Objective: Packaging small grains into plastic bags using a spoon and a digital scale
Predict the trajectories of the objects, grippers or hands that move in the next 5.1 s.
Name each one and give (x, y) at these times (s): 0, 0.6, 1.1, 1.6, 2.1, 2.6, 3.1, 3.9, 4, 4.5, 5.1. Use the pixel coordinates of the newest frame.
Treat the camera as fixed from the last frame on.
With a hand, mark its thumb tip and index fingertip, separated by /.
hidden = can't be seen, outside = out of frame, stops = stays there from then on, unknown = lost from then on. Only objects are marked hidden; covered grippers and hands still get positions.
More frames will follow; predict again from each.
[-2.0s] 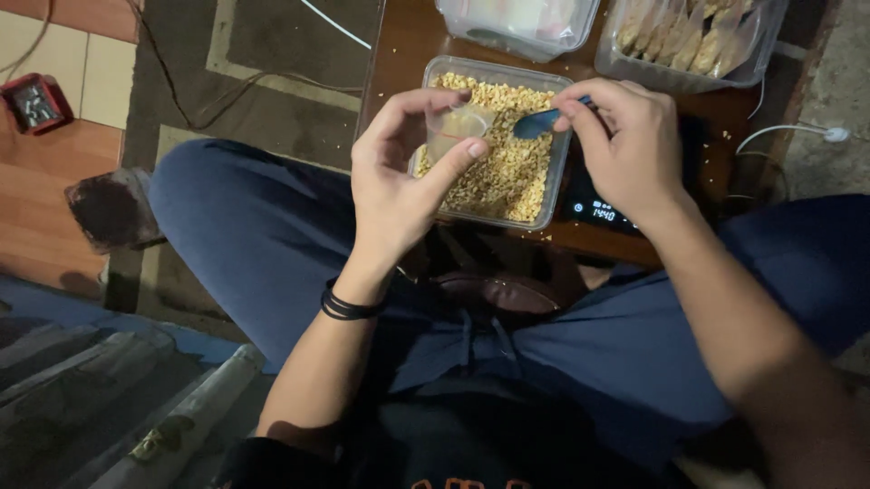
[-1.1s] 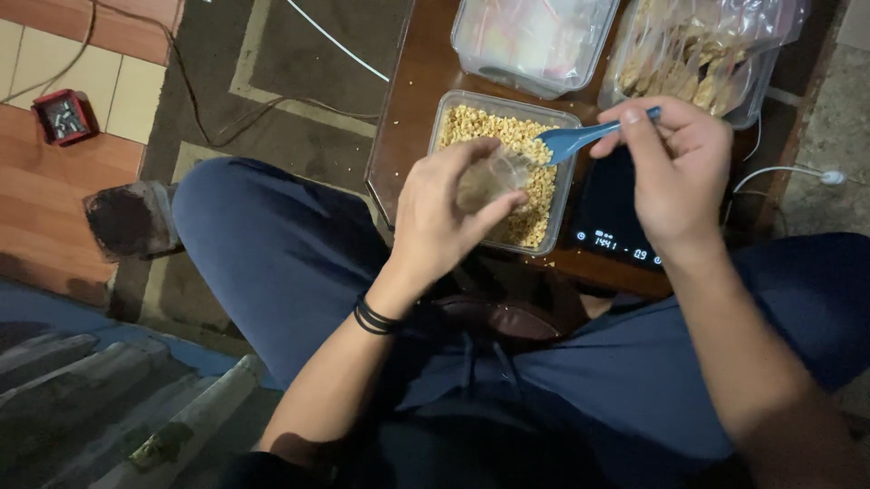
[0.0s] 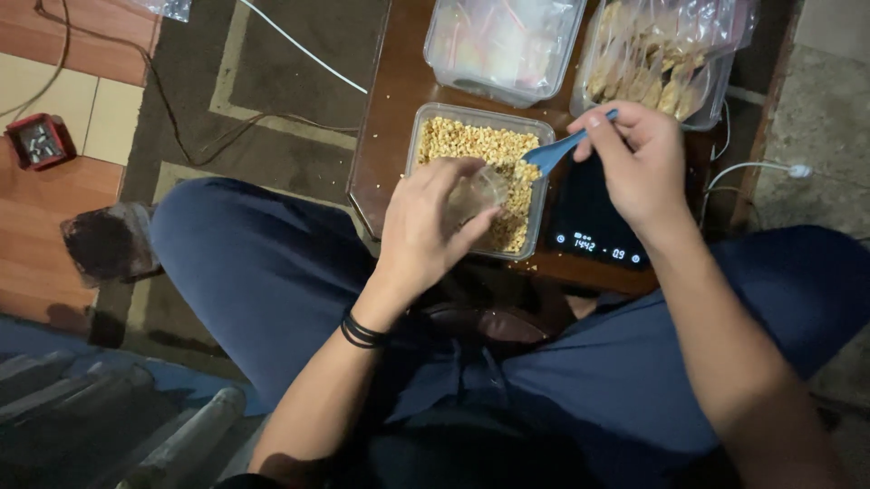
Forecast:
small clear plastic cup: (476, 193) (465, 186) (474, 191) (471, 190) (462, 185) (464, 197) (459, 183) (462, 194) (460, 192) stops
blue plastic spoon: (561, 145) (546, 175) (550, 166) (548, 156) (519, 182) (514, 169) (517, 161) (541, 158) (539, 169) (523, 167) (540, 160)
left hand: (497, 216)/(482, 169) (486, 195)/(474, 160) (498, 210)/(482, 163) (494, 213)/(479, 164) (491, 200)/(467, 155) (496, 216)/(477, 164) (482, 198)/(460, 152) (483, 207)/(469, 165) stops
right hand: (590, 113)/(570, 121) (558, 153)/(551, 161) (575, 136)/(557, 148) (573, 137)/(560, 140) (534, 159)/(521, 166) (534, 166)/(526, 161) (527, 145)/(521, 149) (562, 141)/(552, 144) (557, 146)/(546, 152) (546, 147)/(528, 149) (558, 138)/(549, 144)

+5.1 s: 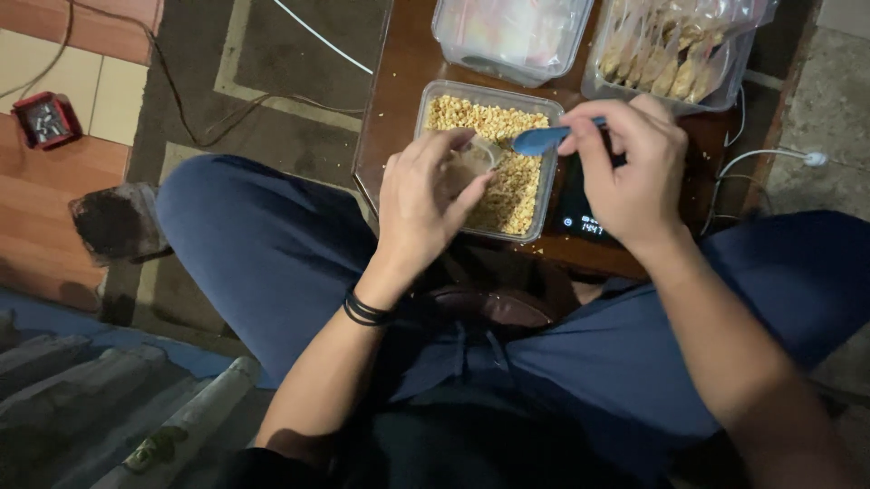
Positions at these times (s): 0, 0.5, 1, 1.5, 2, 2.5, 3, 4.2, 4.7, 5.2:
blue plastic spoon: (552, 136) (529, 150) (521, 146) (517, 175) (565, 127) (547, 154) (544, 160) (545, 151) (549, 142) (516, 177)
right hand: (571, 113)/(561, 119) (549, 132)/(531, 136) (548, 136)/(538, 138) (525, 154)/(521, 165) (606, 94)/(577, 98) (557, 124)/(556, 135) (567, 130)/(548, 137) (573, 122)/(549, 130) (586, 116)/(568, 126) (530, 156)/(515, 165)

